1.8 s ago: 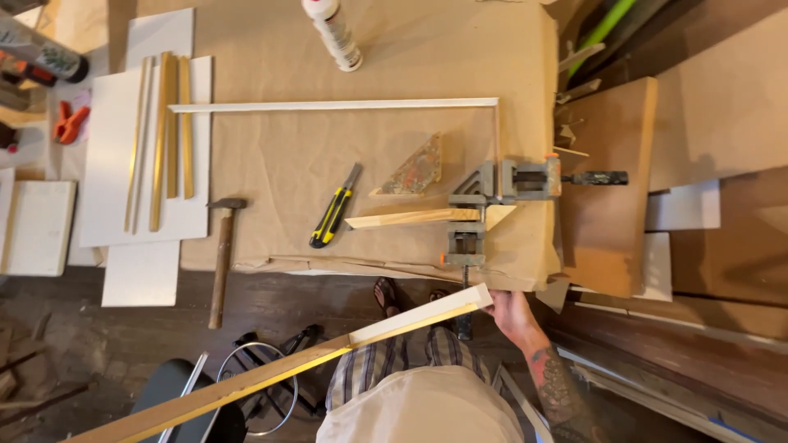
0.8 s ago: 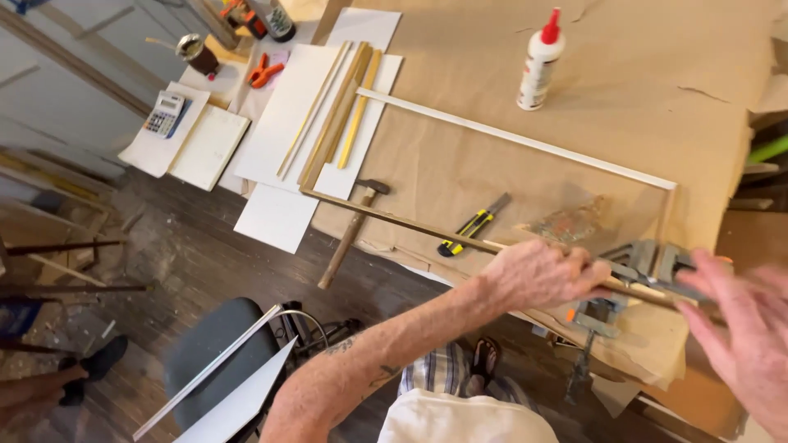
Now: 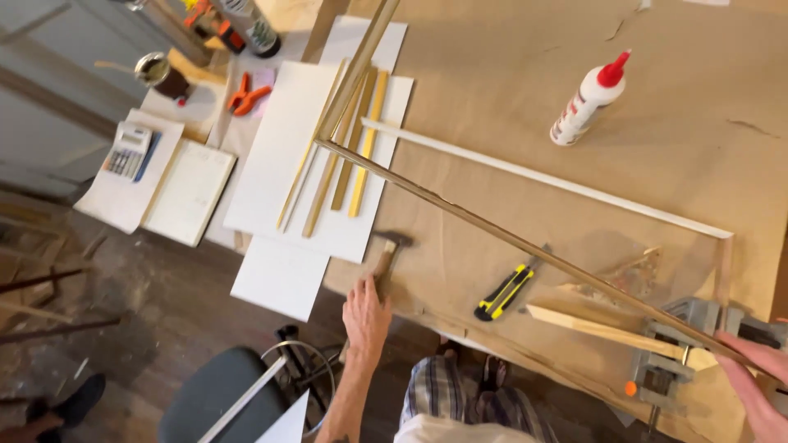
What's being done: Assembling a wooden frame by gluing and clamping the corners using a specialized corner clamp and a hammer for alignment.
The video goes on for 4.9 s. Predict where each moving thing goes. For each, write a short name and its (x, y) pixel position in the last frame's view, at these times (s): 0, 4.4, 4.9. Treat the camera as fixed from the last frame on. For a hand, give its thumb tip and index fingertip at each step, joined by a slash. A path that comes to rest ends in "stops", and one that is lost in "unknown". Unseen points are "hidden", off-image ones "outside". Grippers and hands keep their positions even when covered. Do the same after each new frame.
wooden-handled hammer: (379, 277) (485, 100) (485, 100)
short gold molding strip: (368, 144) (368, 144) (352, 153)
left hand: (392, 298)/(371, 273) (361, 133)/(366, 128) (361, 132)/(364, 126)

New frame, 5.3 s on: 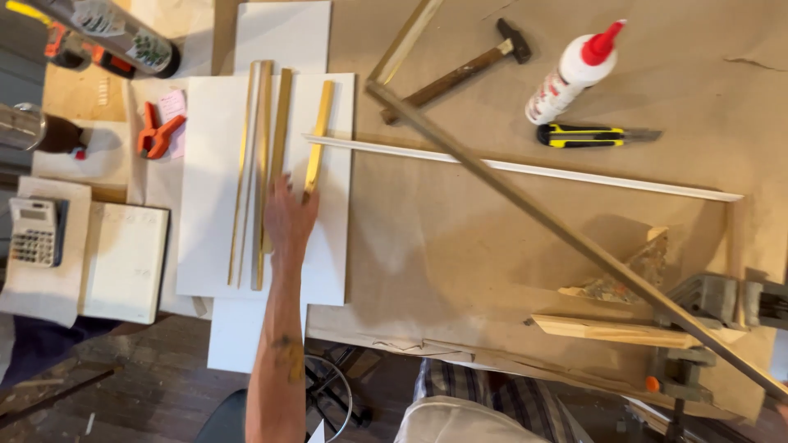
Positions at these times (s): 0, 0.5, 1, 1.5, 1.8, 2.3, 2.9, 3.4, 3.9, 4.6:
L-shaped gold wooden frame half: hidden (531, 305) (511, 333) (500, 300) (495, 300) (493, 296) (490, 294) (494, 292) (492, 296) (546, 300)
short gold molding strip: (315, 154) (320, 167) (326, 181) (333, 193) stops
left hand: (313, 191)/(287, 170) (321, 227)/(315, 207) (329, 254)/(313, 236) (347, 292)/(342, 284) (369, 284)/(377, 270) (368, 290)/(381, 280) (368, 282)/(377, 273) (380, 288)/(391, 268) (500, 307)/(517, 300) (586, 338)/(615, 312)

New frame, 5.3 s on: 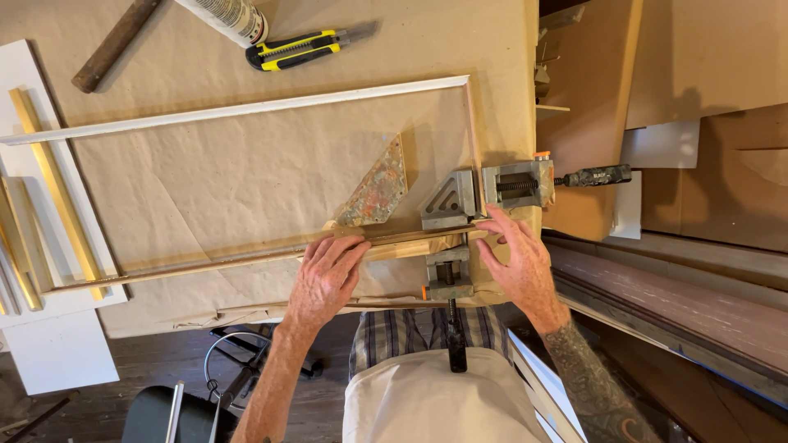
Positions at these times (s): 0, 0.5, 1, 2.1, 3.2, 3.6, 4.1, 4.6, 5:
L-shaped gold wooden frame half: (265, 257) (275, 251) (284, 251) (285, 236) (268, 248) (265, 250) (281, 245) stops
paint-stained triangular plate: (376, 191) (376, 191) (376, 191) (441, 182) (444, 200) (439, 203) (447, 197) (453, 189) (451, 191)
mitered pine wood block: (406, 249) (425, 247) (437, 246) (423, 245) (427, 250) (427, 250) (427, 250) (427, 250) (443, 249)
left hand: (355, 262)/(369, 248) (394, 259)/(416, 244) (409, 257)/(435, 241) (435, 183)/(431, 152) (368, 264)/(382, 232) (367, 265)/(386, 236) (418, 222)/(411, 193) (451, 210)/(445, 167) (447, 250)/(444, 235)
right hand: (481, 240)/(487, 205) (535, 267)/(553, 223) (533, 296)/(507, 273) (481, 245)/(479, 219) (452, 210)/(436, 172) (449, 215)/(434, 183) (491, 154)/(502, 117) (492, 156)/(495, 116) (513, 323)/(513, 306)

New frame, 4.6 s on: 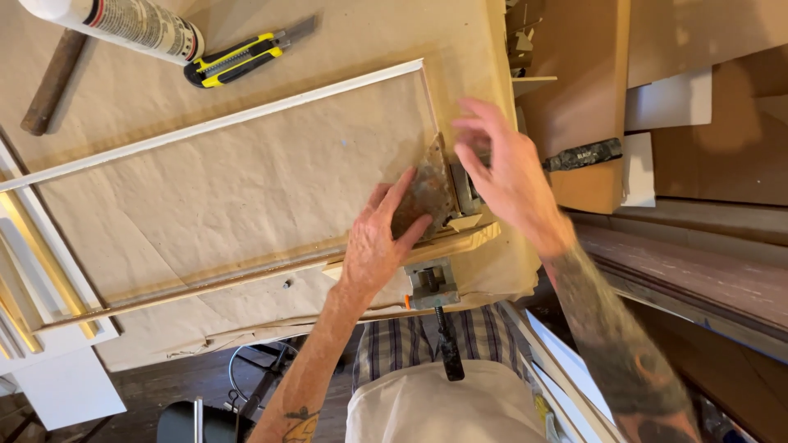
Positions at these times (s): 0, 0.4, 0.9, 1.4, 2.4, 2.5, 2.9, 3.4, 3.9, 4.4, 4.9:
L-shaped gold wooden frame half: (252, 276) (254, 273) (256, 272) (255, 274) (263, 272) (262, 272) (259, 271) (251, 274) (239, 277) (236, 278) (233, 277)
left hand: (426, 218)/(414, 173) (429, 260)/(422, 246) (415, 251)/(428, 250) (417, 258)/(428, 254) (419, 256)/(429, 252) (419, 257)/(429, 251) (418, 256)/(429, 251) (387, 243)/(387, 223) (359, 251)/(380, 234) (354, 250)/(382, 242) (352, 248)/(382, 235)
right hand: (460, 157)/(458, 112) (510, 328)/(509, 310) (440, 369)/(464, 351) (462, 353)/(442, 353) (450, 349)/(453, 336) (452, 348)/(446, 341) (453, 338)/(430, 341) (447, 331)/(427, 359) (441, 332)/(430, 353) stops

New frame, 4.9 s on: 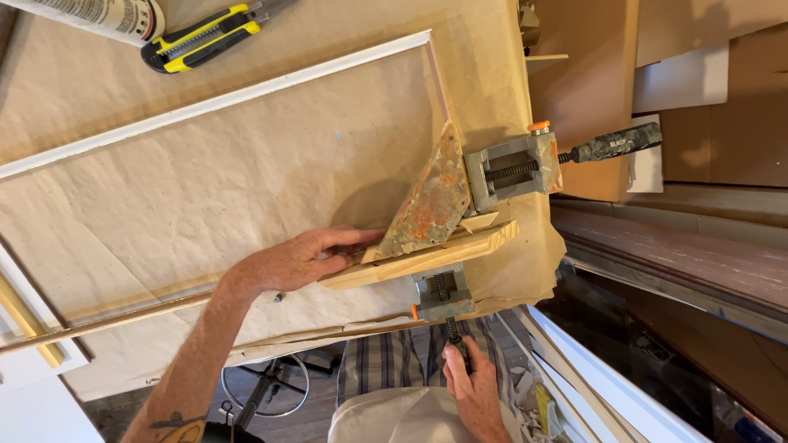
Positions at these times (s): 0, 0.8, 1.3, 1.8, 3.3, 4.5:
L-shaped gold wooden frame half: (215, 295) (246, 287) (241, 289) (239, 287) (248, 289) (248, 289)
paint-stained triangular plate: (433, 201) (440, 193) (438, 194) (441, 190) (442, 178) (440, 176)
gray corner clamp with black handles: (462, 210) (466, 210) (465, 205) (468, 202) stops
left hand: (353, 257)/(386, 239) (425, 265)/(451, 257) (428, 265)/(450, 259) (431, 266)/(451, 258) (474, 263)/(476, 228) (473, 256)/(475, 226)
right hand: (448, 345)/(445, 363) (459, 346)/(451, 346) (459, 335)/(447, 364) (433, 351)/(460, 362) (464, 47)/(444, 53) (631, 156)/(633, 121)

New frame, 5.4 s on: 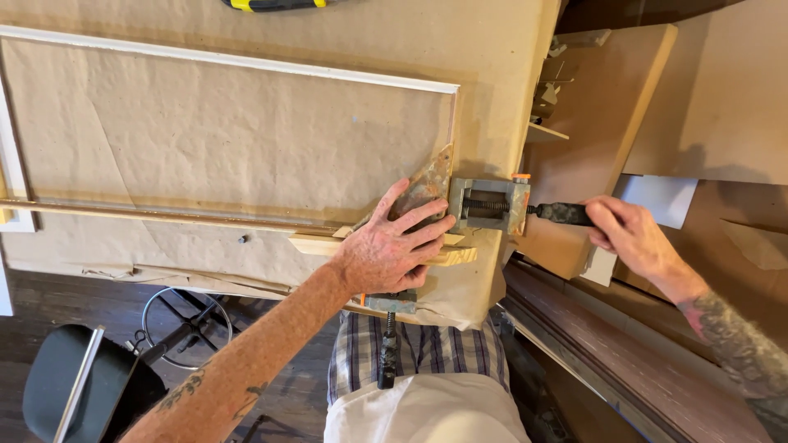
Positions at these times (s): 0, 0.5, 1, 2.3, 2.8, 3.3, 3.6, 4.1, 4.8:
paint-stained triangular plate: (426, 188) (426, 186) (428, 190) (416, 235) stops
gray corner clamp with black handles: (446, 219) (442, 216) (443, 217) (442, 248) stops
left hand: (427, 264)/(438, 239) (428, 260)/(440, 239) (429, 261)/(443, 239) (437, 321)/(486, 243) outside outside (444, 432)/(546, 436) outside/(569, 434) outside
right hand: (590, 208)/(579, 213) (542, 226)/(556, 203) (542, 223)/(573, 232) (501, 364)/(480, 306) (325, 407)/(342, 380) outside outside outside outside

